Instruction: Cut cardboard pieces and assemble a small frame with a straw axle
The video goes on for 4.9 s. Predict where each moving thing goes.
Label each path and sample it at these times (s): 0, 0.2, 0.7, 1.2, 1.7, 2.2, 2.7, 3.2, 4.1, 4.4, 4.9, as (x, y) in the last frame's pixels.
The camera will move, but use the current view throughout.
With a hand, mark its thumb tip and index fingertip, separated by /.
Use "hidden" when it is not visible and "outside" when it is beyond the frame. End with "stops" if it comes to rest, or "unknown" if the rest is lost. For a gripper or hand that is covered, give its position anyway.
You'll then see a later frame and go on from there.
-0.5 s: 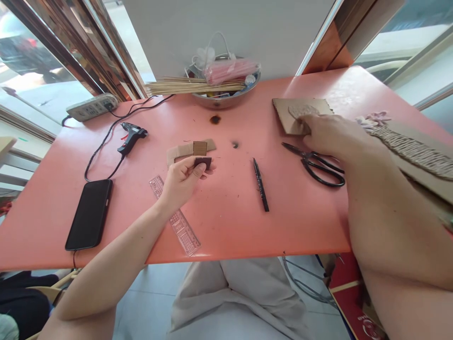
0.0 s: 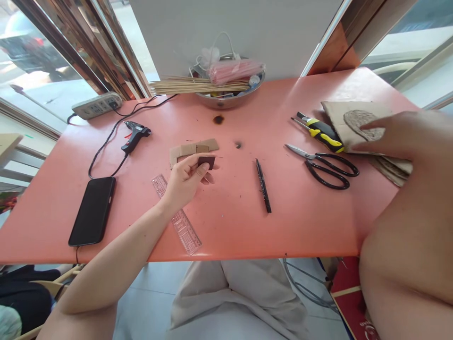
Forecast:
small folded cardboard strip: (204, 157) (199, 152) (192, 147) (187, 143) (187, 144) (184, 143) (178, 137) (177, 134) (174, 131) (175, 133) (195, 142)
cardboard sheet with fish shape: (332, 125) (348, 132) stops
yellow and black screwdriver: (317, 134) (316, 131) (251, 134) (215, 171) (217, 174) (218, 171) (225, 170) (212, 172) (212, 167) stops
left hand: (216, 164)/(215, 162) (210, 160)/(210, 156) (196, 150)/(201, 146) (195, 148)/(200, 145) (194, 147)/(199, 148) (190, 145)/(199, 149) (190, 142)/(198, 136) (191, 140)/(198, 133) (188, 135)/(196, 128) (187, 134)/(195, 129) (211, 149)/(221, 146)

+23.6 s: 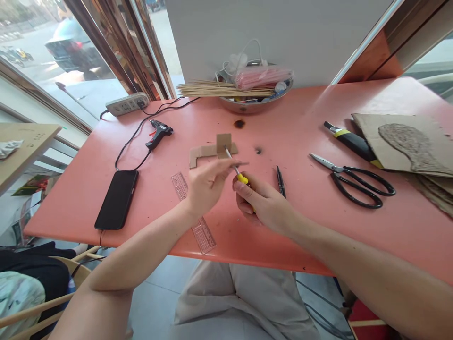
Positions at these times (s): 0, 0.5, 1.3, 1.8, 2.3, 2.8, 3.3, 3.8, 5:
small folded cardboard strip: (224, 148) (236, 153) (198, 130) (235, 155) (241, 167) (251, 175) (255, 193) (241, 182) (236, 192)
yellow and black screwdriver: (242, 178) (248, 180) (233, 161) (233, 166) stops
pink plastic straw: hidden hidden hidden hidden hidden hidden (238, 55) (289, 152) (237, 182)
left hand: (231, 163)/(241, 163) (234, 169)/(250, 171) (197, 137)/(199, 140) (234, 169)/(239, 168) (240, 184)/(248, 183) (249, 188)/(251, 184) (249, 205)/(249, 201) (237, 191)/(232, 192) (231, 199)/(228, 202)
right hand: (222, 180)/(239, 189) (221, 184)/(239, 191) (231, 167)/(231, 168) (252, 89)/(247, 97) (245, 82)/(243, 82) (250, 78)/(247, 82) (238, 37)/(235, 40) (297, 122)/(308, 127) (235, 180)/(240, 191)

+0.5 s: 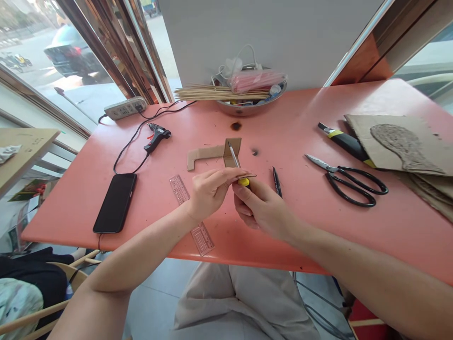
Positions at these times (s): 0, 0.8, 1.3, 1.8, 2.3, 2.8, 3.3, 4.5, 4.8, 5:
small folded cardboard strip: (232, 155) (195, 133) (232, 157) (239, 168) (248, 176) (252, 194) (238, 184) (234, 194) (236, 192) (237, 190)
yellow and black screwdriver: (243, 181) (231, 163) (230, 168) stops
pink plastic straw: hidden hidden hidden hidden hidden (233, 61) (284, 153) (235, 183) (239, 185) (247, 188)
left hand: (230, 171)/(247, 173) (194, 140)/(197, 142) (232, 171)/(236, 170) (238, 186)/(245, 184) (247, 189)/(248, 186) (246, 206)/(247, 202) (234, 193)/(230, 194) (229, 201)/(226, 203) (233, 199)/(230, 201) (234, 202)/(230, 198)
right hand: (218, 186)/(237, 193) (228, 169)/(229, 170) (248, 93)/(243, 101) (241, 86)/(240, 86) (246, 82)/(243, 86) (232, 44)/(229, 47) (291, 125)/(301, 129) (233, 182)/(237, 192) (234, 179)/(236, 188) (235, 178)/(237, 186)

